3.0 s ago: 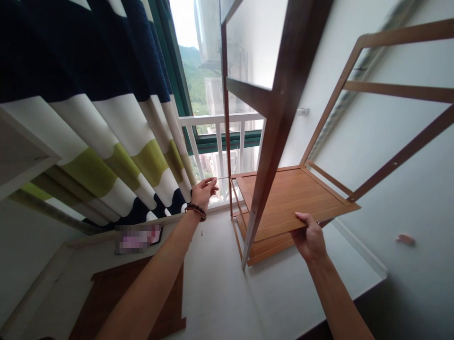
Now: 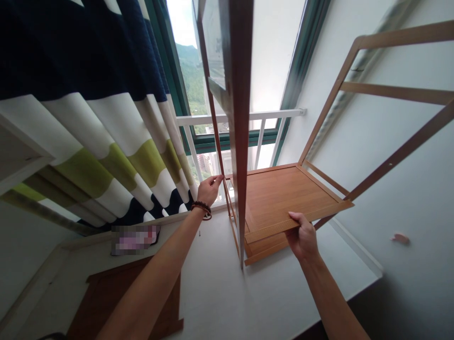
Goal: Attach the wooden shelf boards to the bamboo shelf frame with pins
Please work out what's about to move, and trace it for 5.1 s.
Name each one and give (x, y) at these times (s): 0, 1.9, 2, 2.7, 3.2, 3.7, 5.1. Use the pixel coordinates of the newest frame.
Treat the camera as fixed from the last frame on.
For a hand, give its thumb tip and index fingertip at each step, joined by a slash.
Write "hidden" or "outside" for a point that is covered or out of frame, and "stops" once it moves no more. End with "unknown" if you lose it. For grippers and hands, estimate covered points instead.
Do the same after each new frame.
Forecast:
small metal hex key: hidden (213, 186) (214, 187) (218, 188) (215, 183) (219, 180) (220, 177)
bamboo side frame: hidden (230, 99) (236, 99) (253, 98) stops

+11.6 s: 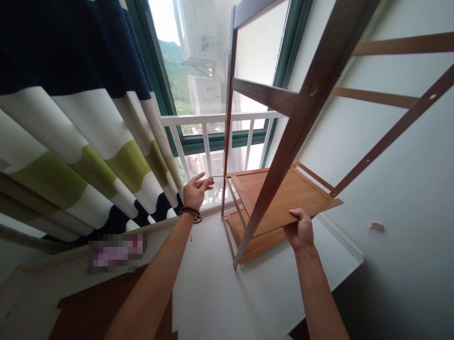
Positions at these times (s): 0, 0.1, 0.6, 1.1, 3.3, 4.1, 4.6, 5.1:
left hand: (213, 180)/(209, 174) (213, 180)/(210, 176) (211, 178)/(210, 176) (213, 178)/(210, 175) (212, 177)/(211, 176) (216, 178)/(212, 176) (216, 178)/(212, 172) (215, 181)/(218, 181)

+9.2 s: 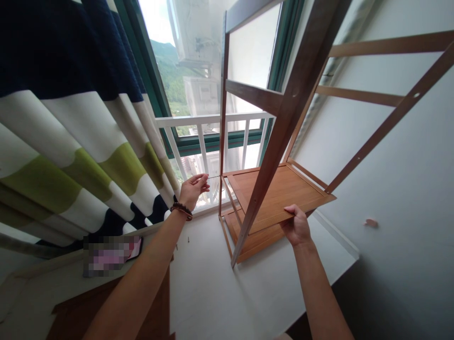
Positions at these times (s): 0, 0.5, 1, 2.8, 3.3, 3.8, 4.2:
bamboo side frame: (253, 97) (253, 97) (253, 97) (174, 103) (185, 101) (178, 99) (197, 102)
right hand: (285, 209)/(290, 208) (286, 209)/(290, 208) (286, 209)/(290, 208) (274, 212)/(277, 211) (277, 211)/(280, 212) (274, 215)/(280, 214) (279, 212)/(283, 214)

